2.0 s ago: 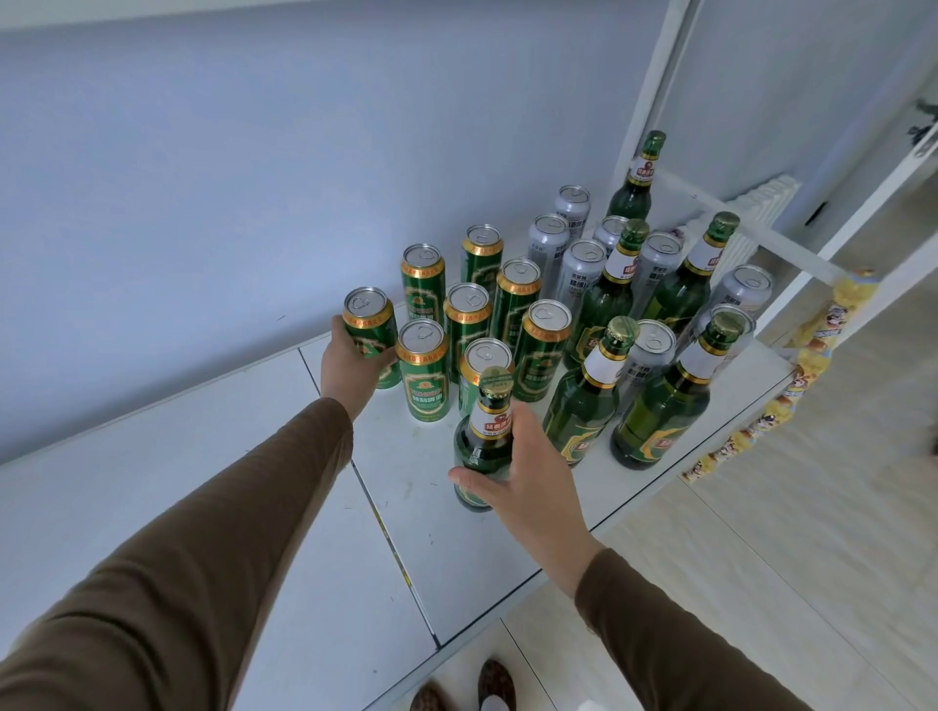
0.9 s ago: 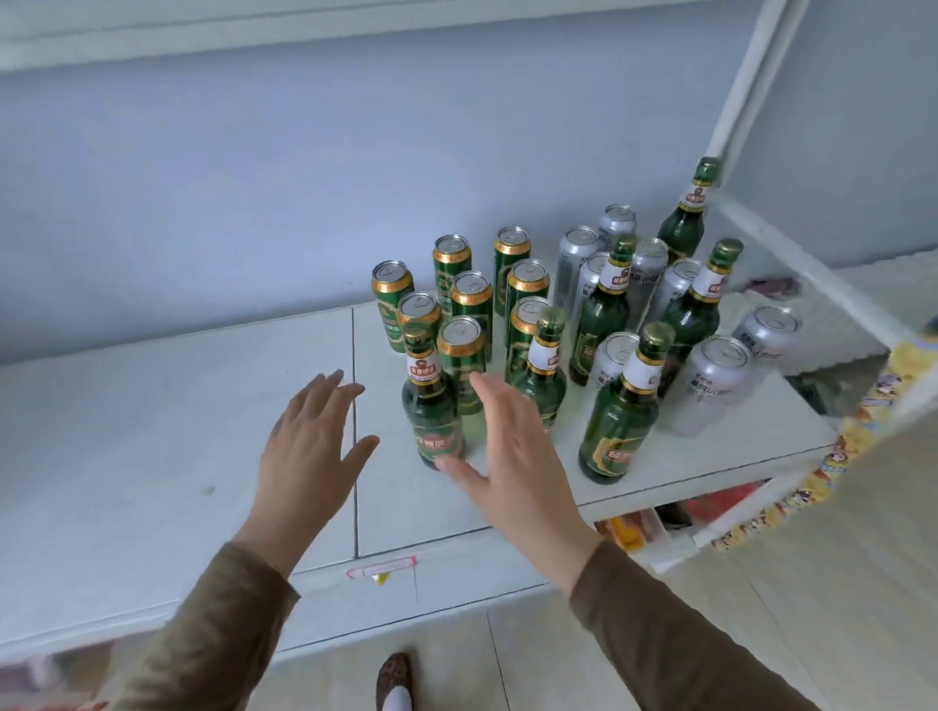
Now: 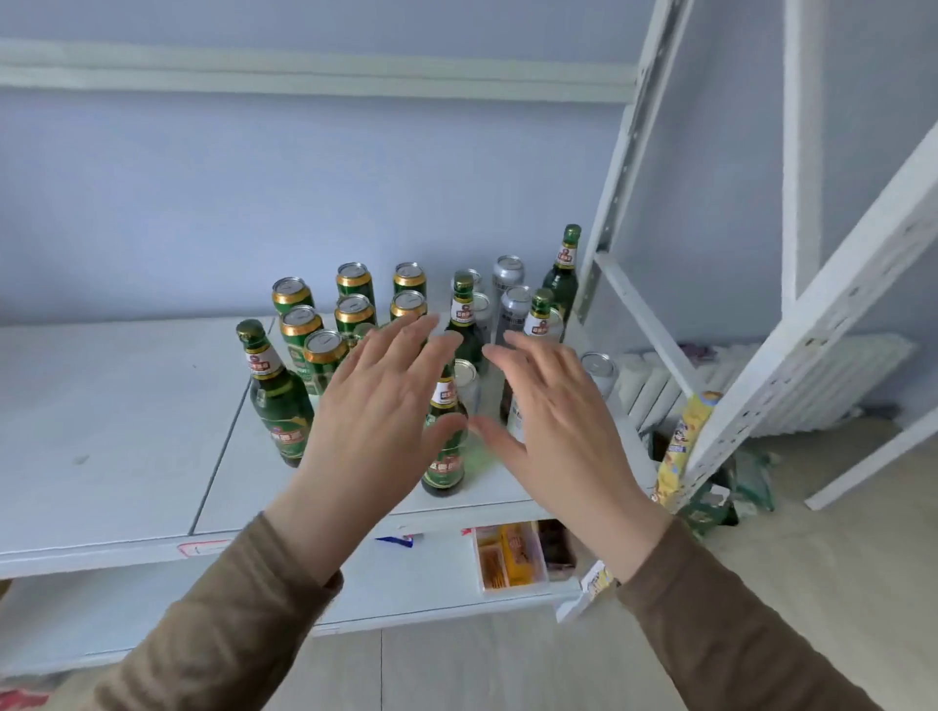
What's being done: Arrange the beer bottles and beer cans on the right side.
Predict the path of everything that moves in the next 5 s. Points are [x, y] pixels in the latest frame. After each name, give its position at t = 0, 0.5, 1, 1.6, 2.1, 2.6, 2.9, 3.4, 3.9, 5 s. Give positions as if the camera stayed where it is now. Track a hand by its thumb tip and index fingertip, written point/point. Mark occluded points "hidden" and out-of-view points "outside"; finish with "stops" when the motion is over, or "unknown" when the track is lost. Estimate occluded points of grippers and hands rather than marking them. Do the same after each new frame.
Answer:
green beer bottle: [561, 279] [561, 279] [561, 279] [561, 281] [558, 263] [559, 255] stops
green beer bottle: [465, 325] [465, 325] [465, 325] [465, 325] [465, 325] [465, 325] [465, 325] [465, 325] [465, 325] [466, 301]
green beer bottle: [536, 325] [536, 325] [536, 325] [536, 325] [536, 325] [536, 325] [536, 325] [536, 325] [536, 325] [540, 304]
left hand: [462, 415]/[451, 335] [588, 300]/[591, 236] [562, 231]/[577, 191] [565, 246]/[573, 234] [565, 230]/[560, 218] [562, 230]/[560, 209] [548, 236]/[548, 206] [512, 241]/[514, 212] [464, 317]/[459, 259] [477, 265]/[473, 256]
right hand: [475, 415]/[493, 349] [605, 326]/[616, 287] [580, 266]/[599, 248] [550, 281]/[561, 269] [555, 269]/[559, 247] [554, 266]/[561, 237] [558, 266]/[573, 235] [561, 265]/[563, 238] [538, 342]/[538, 302] [538, 261]/[545, 258]

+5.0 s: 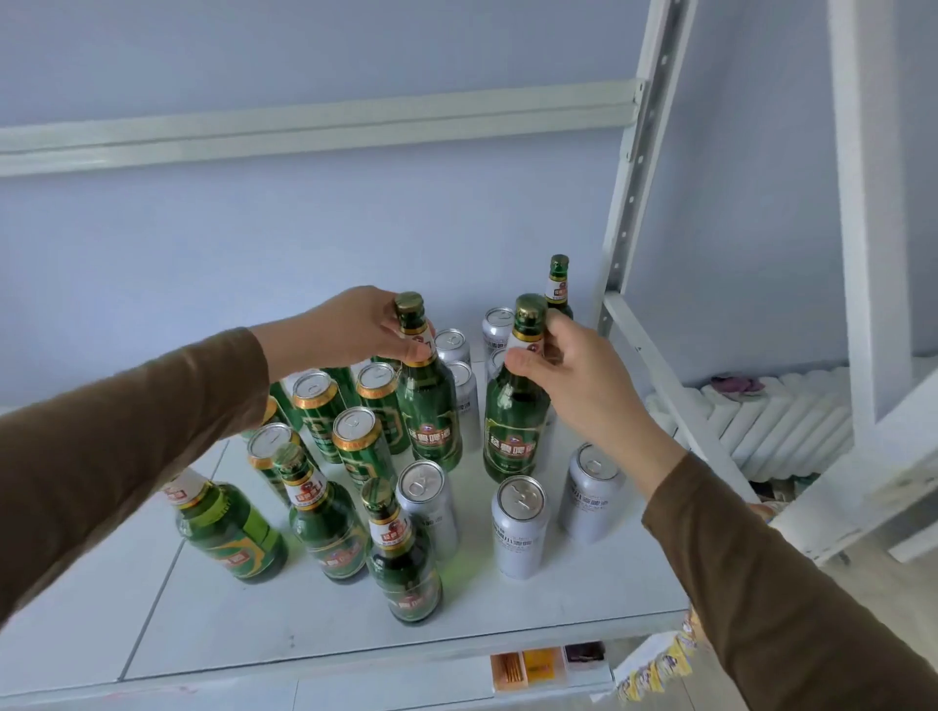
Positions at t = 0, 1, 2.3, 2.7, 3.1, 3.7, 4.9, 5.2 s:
green beer bottle: [427, 393] [585, 320] [565, 348] stops
green beer bottle: [516, 399] [622, 353] [587, 389] stops
silver beer can: [591, 491] [591, 491] [591, 491] [591, 491] [591, 491] [588, 485] [504, 456] [504, 456]
left hand: [432, 355]/[431, 338] [605, 282]/[589, 279] [583, 325]/[569, 319] [582, 326]/[572, 320] [557, 340]/[554, 308] [543, 426]/[548, 389] [437, 364]/[473, 327] [341, 357]/[358, 311]
right hand: [505, 350]/[516, 343] [614, 301]/[627, 295] [582, 358]/[584, 345] [581, 361]/[584, 349] [607, 383]/[617, 355] [562, 466]/[587, 437] [484, 415]/[491, 395] [435, 421]/[418, 414]

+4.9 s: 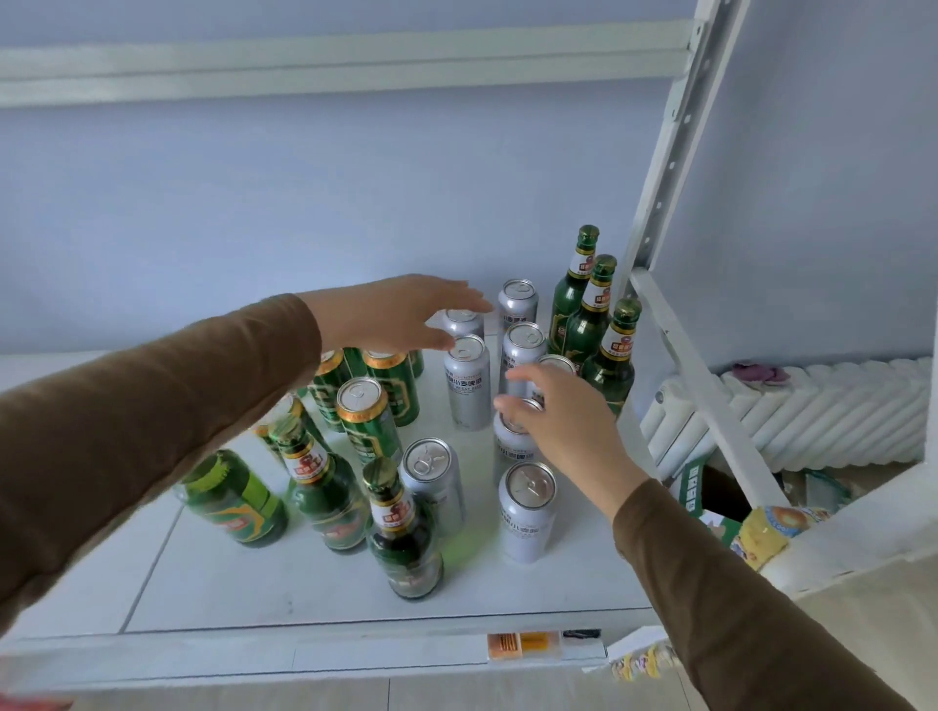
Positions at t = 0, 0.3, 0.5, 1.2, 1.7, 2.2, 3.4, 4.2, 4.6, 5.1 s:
green beer bottle: [325, 493] [325, 493] [325, 493] [327, 495] [387, 590] [616, 536] [616, 424] stops
green beer bottle: [403, 538] [403, 538] [403, 538] [409, 529] [507, 615] [698, 648] [635, 493] stops
left hand: [452, 336]/[493, 298] [347, 324]/[368, 273] [301, 419]/[283, 332] [326, 466]/[309, 458] [397, 565]/[378, 560] [654, 513]/[637, 486] [652, 395]/[641, 376] [645, 404]/[643, 376] [628, 403]/[615, 359] [583, 286]/[567, 261]
right hand: [500, 394]/[508, 373] [447, 401]/[429, 391] [400, 489]/[394, 436] [361, 514]/[381, 488] [466, 603]/[486, 577] [705, 631]/[718, 612] [646, 455]/[653, 439] [635, 460]/[656, 427] [646, 441]/[674, 391] [639, 262]/[649, 249]

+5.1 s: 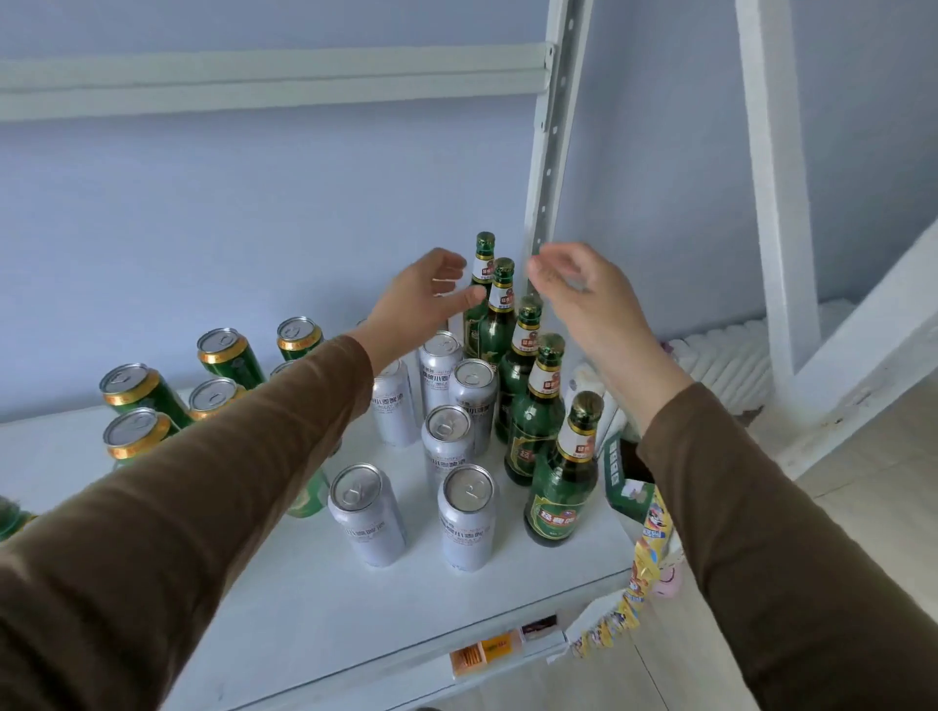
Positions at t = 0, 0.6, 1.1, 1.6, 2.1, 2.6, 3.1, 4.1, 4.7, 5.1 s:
green beer bottle: [519, 367] [519, 367] [519, 367] [519, 367] [519, 367] [519, 367] [519, 367] [502, 336] stops
green beer bottle: [535, 415] [535, 415] [535, 415] [535, 415] [535, 415] [535, 415] [535, 415] [522, 381] [520, 379] [521, 368]
left hand: [483, 289]/[465, 267] [490, 279]/[480, 249] [491, 264]/[489, 254] [486, 261]/[489, 253] [488, 266]/[488, 244] [472, 249]/[468, 217] [535, 326]/[551, 289] [520, 297]/[523, 291] [514, 297]/[525, 269] [534, 287]/[550, 252]
right hand: [529, 260]/[537, 248] [489, 280]/[494, 256] [490, 274]/[491, 264] [485, 263]/[487, 256] [484, 270]/[486, 249] [505, 248]/[517, 233] [522, 331]/[542, 310] [523, 328]/[523, 314] [518, 326]/[515, 304] [556, 310]/[557, 296]

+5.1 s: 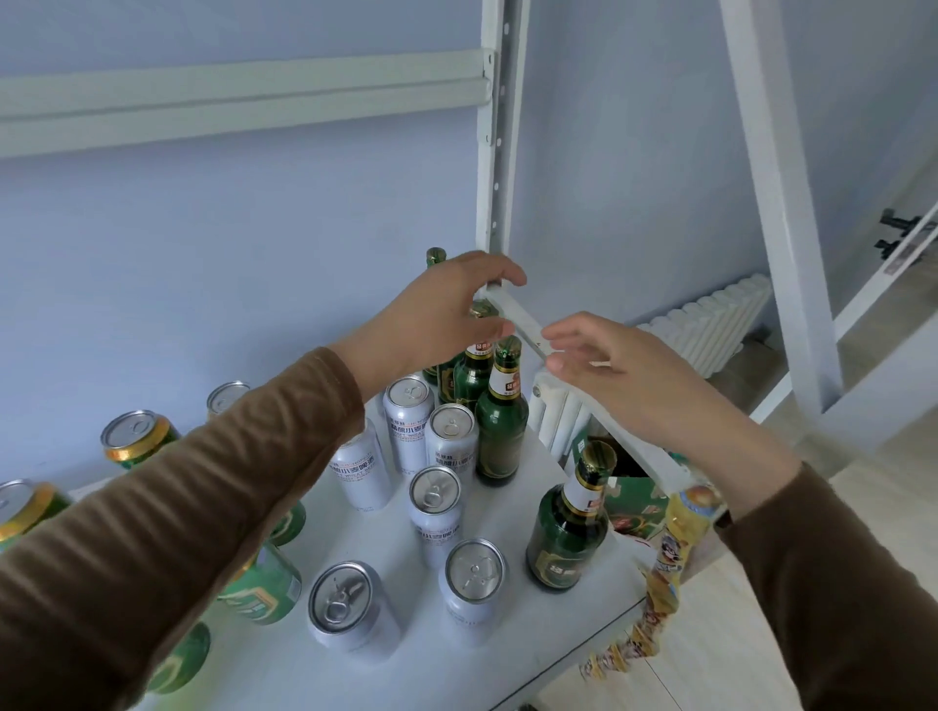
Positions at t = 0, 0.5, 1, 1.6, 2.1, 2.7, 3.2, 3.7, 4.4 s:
green beer bottle: [570, 522] [570, 522] [557, 505] [540, 470] stops
left hand: [511, 324]/[522, 282] [587, 484]/[584, 438] [584, 482]/[583, 460] [560, 435]/[559, 412] [533, 442]/[536, 399] [458, 517]/[450, 455] outside outside outside
right hand: [545, 353]/[540, 333] [586, 531]/[596, 463] [560, 538]/[568, 477] [538, 492]/[544, 439] [545, 492]/[568, 427] [507, 562]/[505, 474] outside/[297, 655] outside outside

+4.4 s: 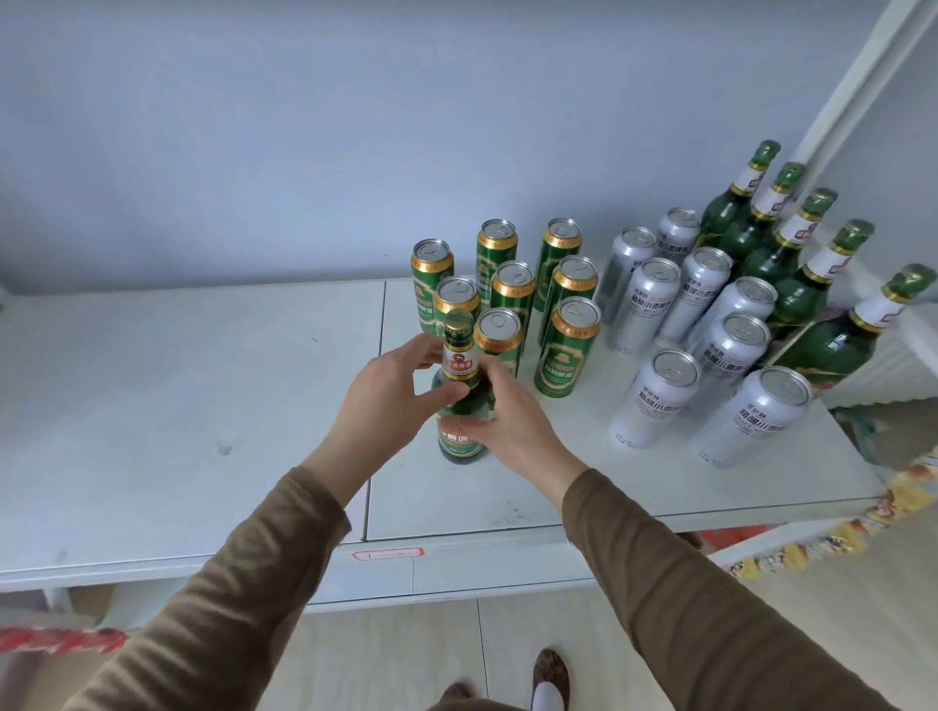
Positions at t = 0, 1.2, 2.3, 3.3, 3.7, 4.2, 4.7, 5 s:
green beer bottle: [462, 399] [935, 471] [881, 405] [892, 391] stops
silver beer can: [755, 415] [755, 415] [755, 415] [755, 415] [760, 416] [762, 427] [772, 427] [773, 427]
silver beer can: [657, 397] [657, 397] [657, 397] [657, 397] [663, 398] [681, 423] [694, 430] [693, 430]
left hand: [461, 388]/[451, 352] [845, 493]/[829, 432] [875, 469]/[838, 424] [798, 463]/[780, 426] [698, 415]/[671, 339] [712, 440]/[699, 378] [741, 456]/[712, 383] [756, 363]/[700, 335]
right hand: [439, 422]/[458, 361] [907, 475]/[937, 426] [871, 426]/[866, 375] [865, 450]/[881, 393] [759, 414]/[790, 349] [760, 433]/[768, 383] [772, 442]/[764, 381] [798, 353]/[792, 317]

